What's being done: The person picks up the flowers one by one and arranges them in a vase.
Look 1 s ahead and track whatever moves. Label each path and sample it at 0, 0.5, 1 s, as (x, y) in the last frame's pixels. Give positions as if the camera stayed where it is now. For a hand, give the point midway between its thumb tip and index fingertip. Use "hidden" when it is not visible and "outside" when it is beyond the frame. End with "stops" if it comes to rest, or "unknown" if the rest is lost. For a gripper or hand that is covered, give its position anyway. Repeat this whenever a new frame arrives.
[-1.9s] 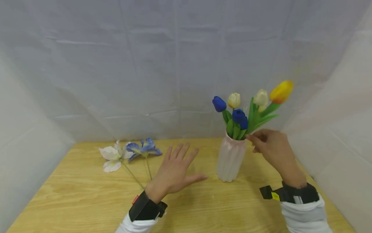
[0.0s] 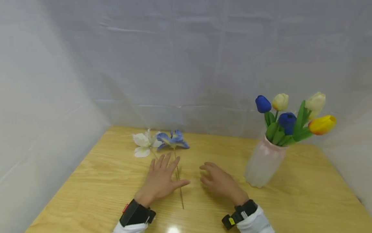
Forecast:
left hand: (179, 167) (164, 167) (162, 166)
right hand: (195, 171) (183, 169) (175, 167)

